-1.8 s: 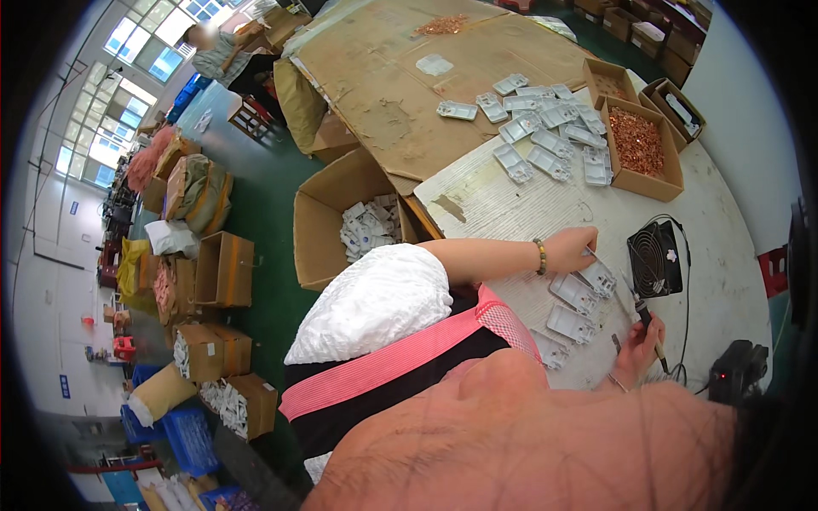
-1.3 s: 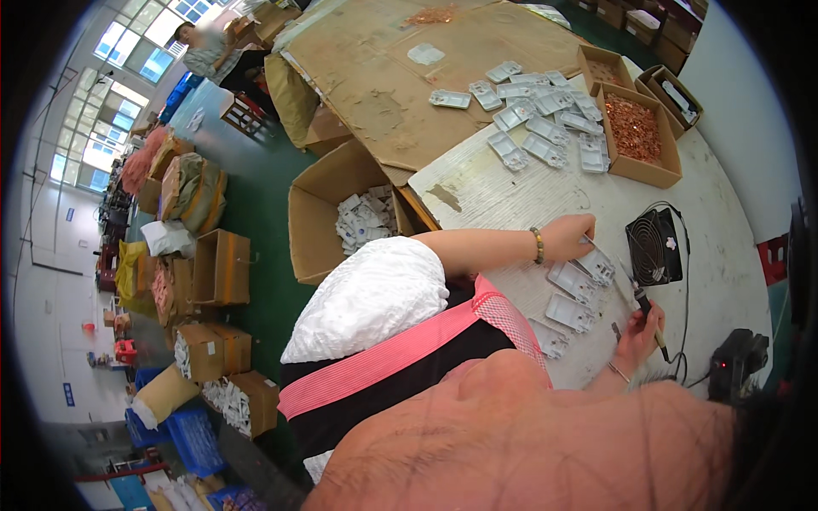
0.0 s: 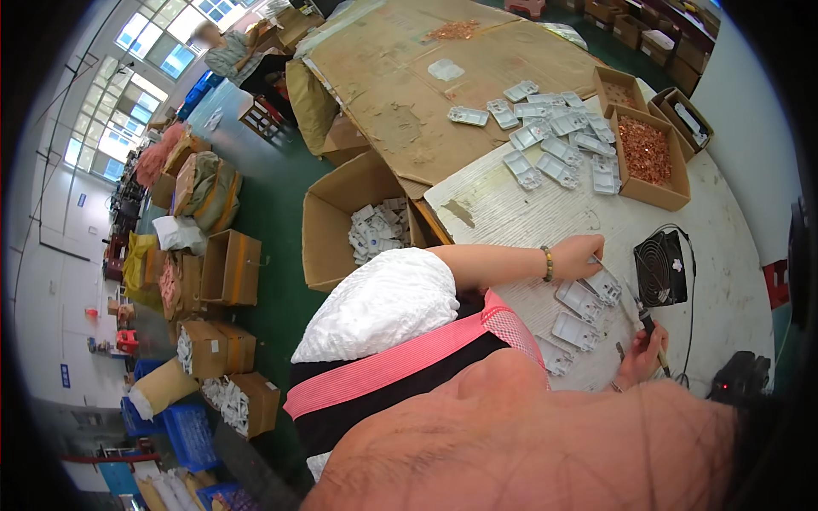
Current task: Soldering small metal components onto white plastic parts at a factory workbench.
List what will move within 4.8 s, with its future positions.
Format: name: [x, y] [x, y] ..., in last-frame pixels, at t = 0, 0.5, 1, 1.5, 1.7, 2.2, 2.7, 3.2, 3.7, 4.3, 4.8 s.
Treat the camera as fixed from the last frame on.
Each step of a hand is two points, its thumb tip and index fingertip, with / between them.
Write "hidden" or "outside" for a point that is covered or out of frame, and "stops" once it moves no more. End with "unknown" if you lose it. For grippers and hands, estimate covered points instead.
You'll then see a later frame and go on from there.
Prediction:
bunch of white plastic housings: [578, 318] [578, 318] [578, 318] [578, 318] [578, 318] [578, 318] [578, 318] [578, 318] [578, 318] [578, 318] [568, 276]

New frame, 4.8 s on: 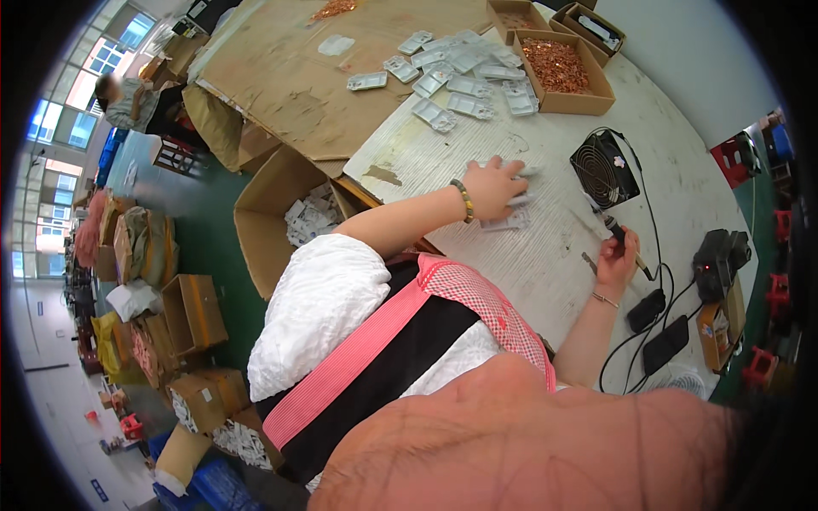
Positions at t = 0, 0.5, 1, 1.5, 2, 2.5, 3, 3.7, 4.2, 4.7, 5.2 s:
soldering iron: [617, 233] [616, 231] [615, 233] [601, 226] [607, 225] [607, 225] [613, 229] [602, 228] [591, 223] stops
bunch of white plastic housings: [511, 204] [371, 164] hidden hidden hidden hidden hidden hidden hidden hidden hidden
left hand: [507, 212]/[521, 189] [363, 174]/[364, 156] [354, 144]/[339, 118] [494, 86]/[484, 49] [479, 82]/[486, 56] [492, 108]/[504, 80] [465, 82]/[467, 62] [527, 196]/[526, 189] stops
right hand: [631, 236]/[627, 229] [628, 235]/[625, 228] [627, 236]/[625, 234] [612, 231]/[608, 229] [613, 225]/[608, 226] [616, 226]/[610, 224] [620, 227]/[613, 226] [613, 229]/[607, 227] [600, 224]/[596, 225] stops

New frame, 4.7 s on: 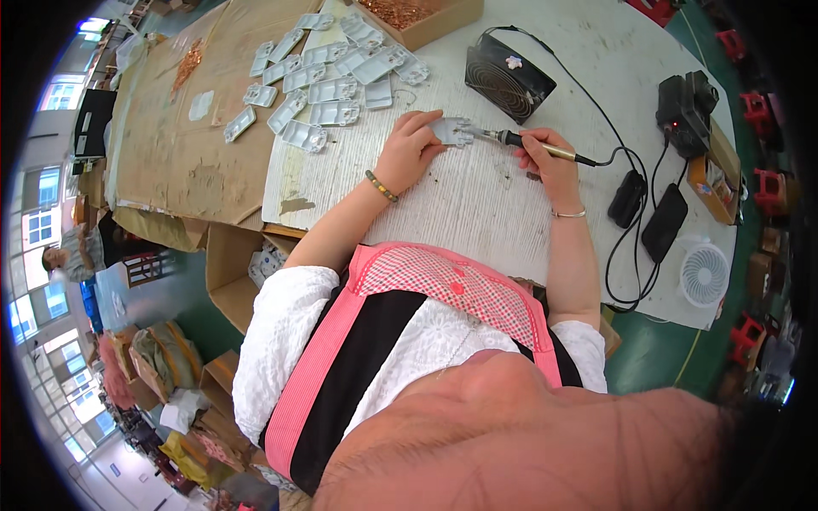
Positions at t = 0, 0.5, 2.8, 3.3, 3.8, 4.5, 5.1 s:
soldering iron: [516, 139] [516, 143] [522, 142] [521, 144] [519, 146] [541, 135] [542, 133]
white plastic housing: [450, 132] [450, 132] [445, 137] [445, 138] [446, 138] [458, 172] [458, 176]
white plastic housing: [378, 91] [378, 91] [378, 91] [378, 91] [378, 91] [378, 91] [398, 103]
left hand: [442, 148]/[434, 143] [441, 149]/[434, 145] [430, 155]/[428, 149] [431, 155]/[429, 149] [432, 155]/[430, 150] [438, 174]/[435, 158] [412, 136]/[399, 118]
right hand: [528, 138]/[523, 136] [528, 139]/[523, 138] [537, 138]/[529, 139] [537, 138]/[529, 140] [534, 140]/[528, 142] [554, 129]/[545, 129] [556, 128]/[546, 127]

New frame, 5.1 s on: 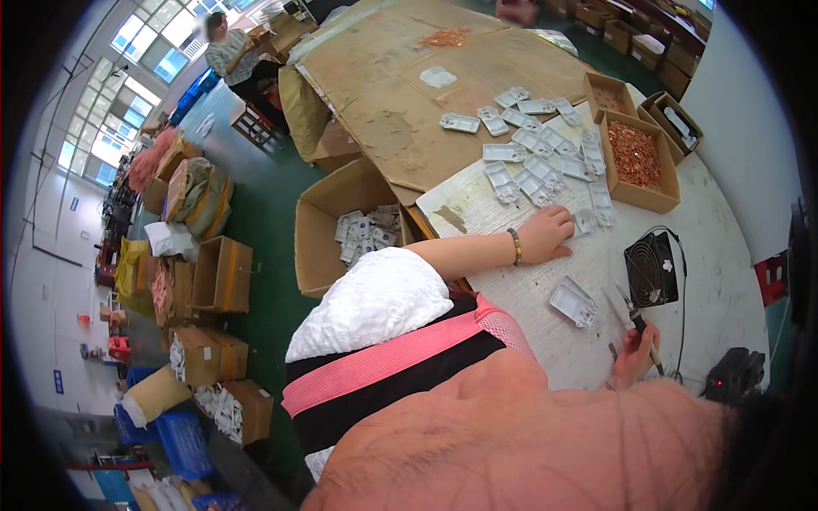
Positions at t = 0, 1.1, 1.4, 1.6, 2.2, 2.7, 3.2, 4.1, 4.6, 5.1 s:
white plastic housing: [576, 224] [594, 276] [593, 276] [593, 277] [593, 277] [587, 286] stops
left hand: [566, 253]/[569, 234] [579, 278]/[579, 273] [579, 278]/[579, 273] [578, 279]/[579, 274] [578, 279]/[579, 273] [584, 274]/[585, 268] [579, 216]/[591, 208] [588, 217]/[588, 211] stops

